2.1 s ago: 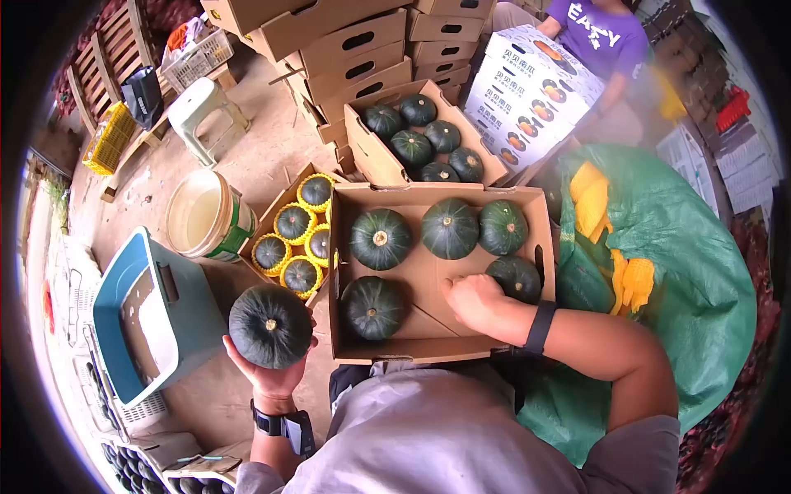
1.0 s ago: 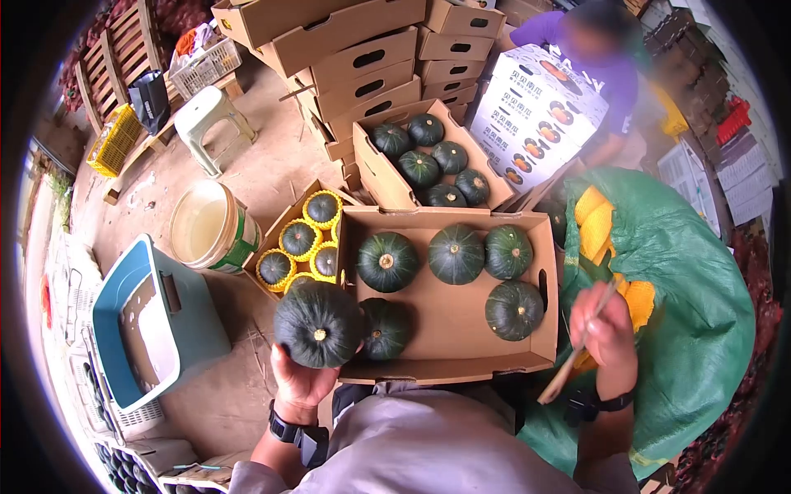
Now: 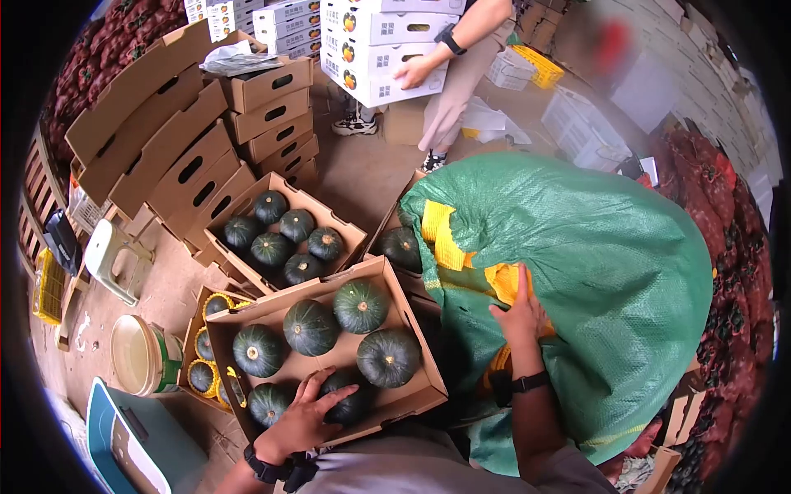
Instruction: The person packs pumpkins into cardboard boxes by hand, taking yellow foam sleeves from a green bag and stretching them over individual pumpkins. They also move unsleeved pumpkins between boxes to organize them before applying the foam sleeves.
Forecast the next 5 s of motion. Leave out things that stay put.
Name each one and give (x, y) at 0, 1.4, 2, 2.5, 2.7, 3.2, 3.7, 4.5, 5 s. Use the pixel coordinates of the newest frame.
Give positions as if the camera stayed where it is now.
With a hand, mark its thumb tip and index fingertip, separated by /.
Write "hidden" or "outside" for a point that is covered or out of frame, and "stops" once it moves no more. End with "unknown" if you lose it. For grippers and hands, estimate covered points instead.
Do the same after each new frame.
dark green pumpkin: (345, 396) (313, 419) stops
dark green pumpkin: (389, 357) (389, 357) (389, 357) (389, 357) (389, 357) (393, 363) (368, 394) (352, 386) (356, 387)
yellow foam sleeve: (509, 284) (295, 446) (370, 349) (376, 393) (354, 429) (380, 382) (359, 378) (350, 386) (352, 386)
left hand: (342, 430)/(358, 389) (301, 424)/(289, 403) (394, 413)/(368, 355) (358, 415)/(359, 398) (360, 400)/(353, 394) (372, 358)/(360, 350) (326, 361)/(346, 339) (311, 360)/(333, 354) (319, 377)/(341, 349)
right hand: (494, 308)/(530, 265) (364, 356)/(333, 359) (403, 325)/(382, 316) (437, 390)/(378, 349) (382, 394)/(357, 387) (398, 383)/(415, 341) (408, 351)/(391, 347) (377, 379)/(367, 344) (400, 396)/(380, 325)

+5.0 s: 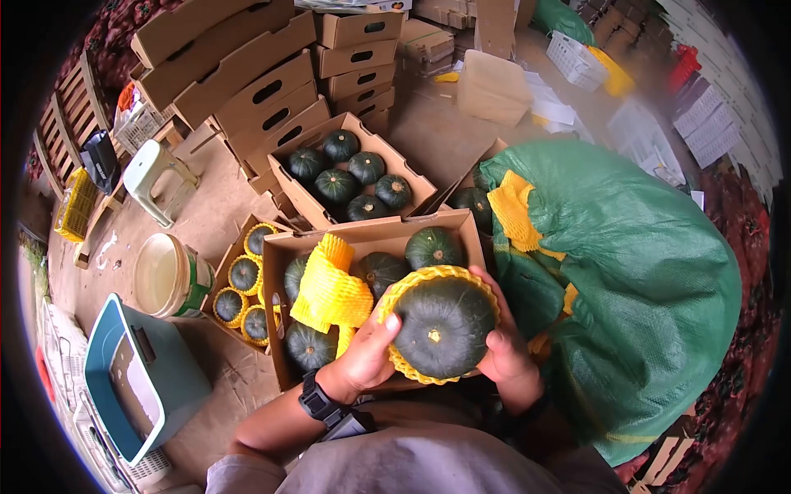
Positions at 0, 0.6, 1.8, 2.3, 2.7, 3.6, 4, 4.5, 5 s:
dark green pumpkin: (440, 326) (412, 329) (449, 330) stops
dark green pumpkin: (434, 249) (434, 249) (434, 249) (434, 249) (434, 249) (451, 278) (446, 310) (415, 309) (436, 261)
yellow foam sleeve: (436, 324) (403, 327) (441, 334) stops
yellow foam sleeve: (347, 300) (347, 300) (409, 334) (411, 310) (441, 317) (447, 289) (443, 327) (403, 307) (428, 261)
left hand: (398, 311)/(421, 286) (348, 324)/(405, 298) (406, 333)/(401, 308) (399, 353)/(390, 302) (408, 354)/(409, 316) (439, 275)/(443, 237) (406, 255)/(435, 260) (368, 308)/(396, 268) (355, 339)/(336, 303)
right hand: (488, 340)/(469, 268) (423, 348)/(449, 276) (436, 305)/(412, 293) (404, 314)/(408, 300) (489, 319)/(449, 301) (478, 283)/(474, 251) (505, 283)/(479, 290) (402, 360)/(428, 265) (432, 291)/(414, 249)

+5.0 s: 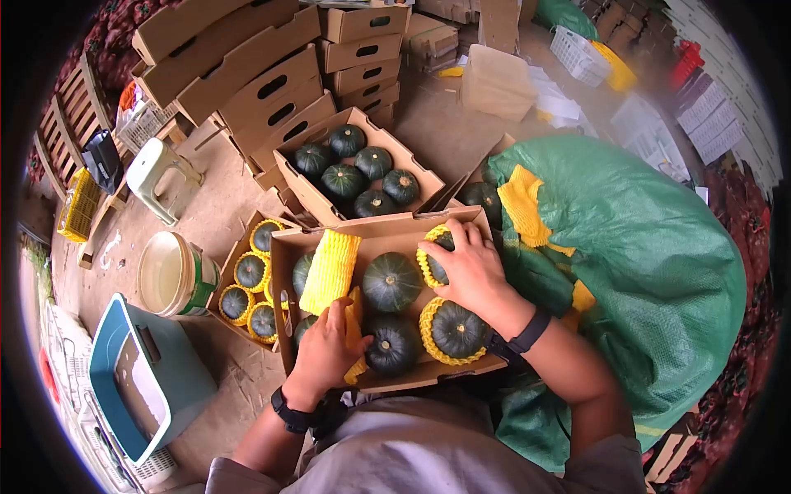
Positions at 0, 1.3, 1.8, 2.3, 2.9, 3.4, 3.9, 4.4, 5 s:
dark green pumpkin: (391, 282) (391, 282) (391, 282) (376, 282) (369, 349) (366, 319) (374, 323) (371, 272) (378, 264)
yellow foam sleeve: (353, 333) (406, 332) (377, 382) (311, 316) (333, 287) (358, 303) (363, 324) (357, 276) (378, 264)
yellow foam sleeve: (330, 272) (330, 272) (330, 272) (330, 272) (330, 272) (330, 272) (330, 272) (302, 261) (331, 314)
left hand: (366, 337)/(347, 300) (347, 303)/(366, 285) (335, 393)/(373, 376) (278, 326)/(303, 278) (301, 381)/(357, 305) (366, 331)/(327, 268) (312, 336)/(350, 287) (323, 272)/(300, 233) (310, 308)/(306, 292)
right hand: (443, 287)/(425, 244) (450, 292)/(410, 273) (397, 328)/(400, 335) (385, 312)/(359, 268) (387, 307)/(357, 299) (375, 332)/(386, 273) (387, 310)/(387, 259) (364, 303)/(360, 227) (349, 240)/(341, 222)

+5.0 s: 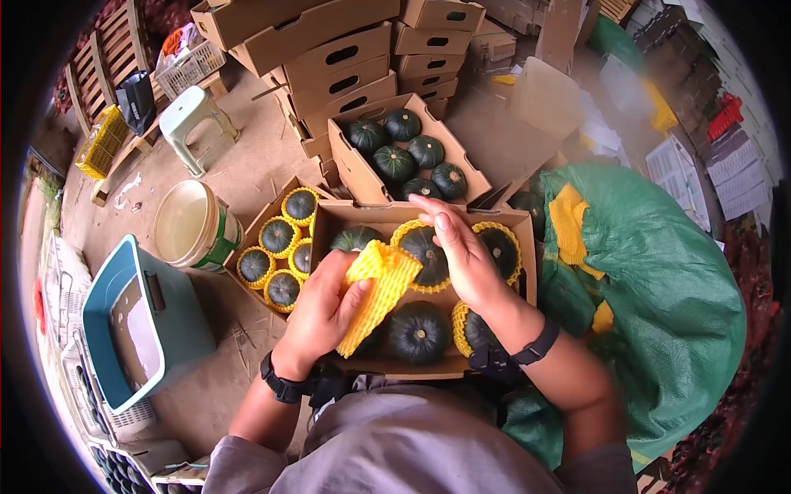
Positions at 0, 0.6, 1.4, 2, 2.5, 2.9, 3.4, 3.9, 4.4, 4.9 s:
dark green pumpkin: (419, 332) hidden hidden (430, 341) (446, 339) (438, 333) (414, 332) stops
yellow foam sleeve: (376, 294) (439, 291) (443, 343) (429, 346) (445, 356) (435, 333) (407, 333) (408, 325) stops
yellow foam sleeve: hidden hidden hidden hidden hidden (573, 222) (573, 222) (573, 215) (448, 330) (443, 373)
left hand: (368, 284)/(365, 266) (450, 333)/(438, 266) (398, 333)/(401, 323) (416, 320)/(428, 293) (410, 290)/(428, 275) (365, 314)/(417, 279) (376, 352)/(384, 303) (387, 351)/(387, 315) (422, 323)/(432, 311) (458, 367)/(416, 353)
right hand: (429, 221)/(417, 202) (423, 301)/(432, 280) (486, 269)/(478, 281) (460, 342)/(458, 304) (488, 315)/(470, 308) (474, 338)/(461, 277) (418, 363)/(397, 329) (572, 240)/(579, 226) (446, 368)/(441, 340) (496, 351)/(472, 336)

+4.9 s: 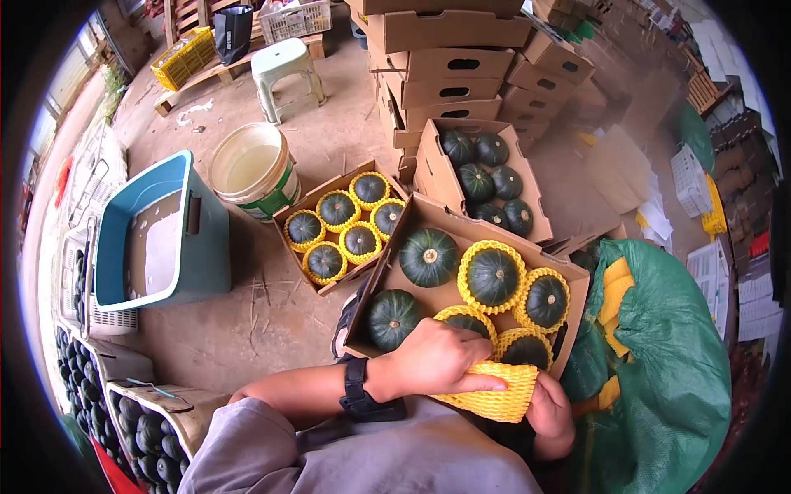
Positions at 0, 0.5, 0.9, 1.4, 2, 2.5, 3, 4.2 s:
dark green pumpkin: (428, 257) (428, 257) (428, 257) (428, 257) (417, 252) (414, 327) (430, 292) (415, 245)
yellow foam sleeve: (493, 389) (535, 338) (512, 334) (457, 365) (367, 277) (420, 254) (438, 277) (410, 242)
left hand: (500, 388)/(466, 364) (509, 369)/(532, 332) (479, 362)/(494, 321) (404, 348)/(445, 352) (347, 299)/(357, 238) (367, 329)/(408, 283) (435, 312)/(394, 238) (373, 283)/(360, 284)
right hand: (531, 384)/(512, 365) (535, 349)/(554, 316) (559, 342)/(532, 305) (516, 312)/(492, 320) (422, 289)/(408, 225) (455, 317)/(426, 286) (457, 287)/(477, 251) (408, 283)/(409, 228)

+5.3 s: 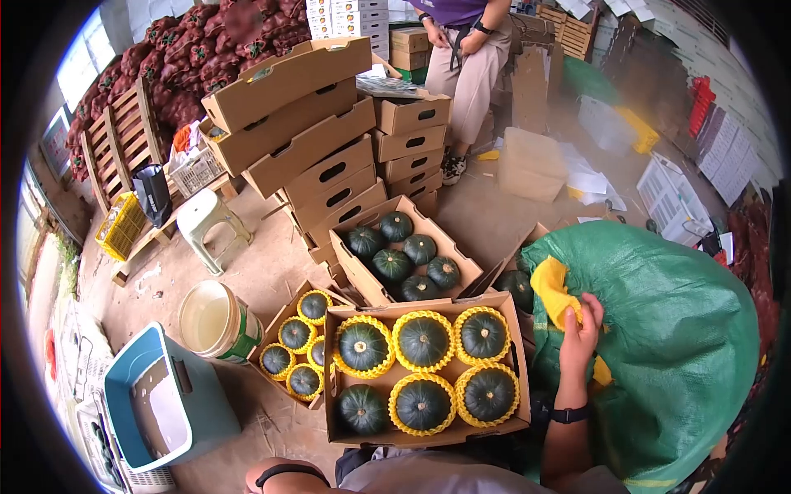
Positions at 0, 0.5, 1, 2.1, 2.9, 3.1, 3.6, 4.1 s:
dark green pumpkin: (362, 409) (362, 409) (362, 409) (364, 419) (400, 405) (384, 399) (365, 410) (348, 409)
yellow foam sleeve: (555, 291) (457, 408) (451, 383) (372, 428) (402, 418) (385, 400) (351, 412) (348, 409)
left hand: outside (441, 425)/(427, 407) (422, 407)/(428, 415) (365, 406)/(354, 388) (365, 381)/(386, 365) (348, 384)/(343, 351) (310, 414)/(307, 383) (338, 420)/(332, 396)
right hand: (571, 311)/(571, 300) (470, 405)/(460, 387) (474, 349)/(481, 336) (371, 430)/(375, 393) (430, 375)/(419, 372) (402, 390)/(399, 358) (363, 443)/(346, 383) (385, 432)/(368, 390)

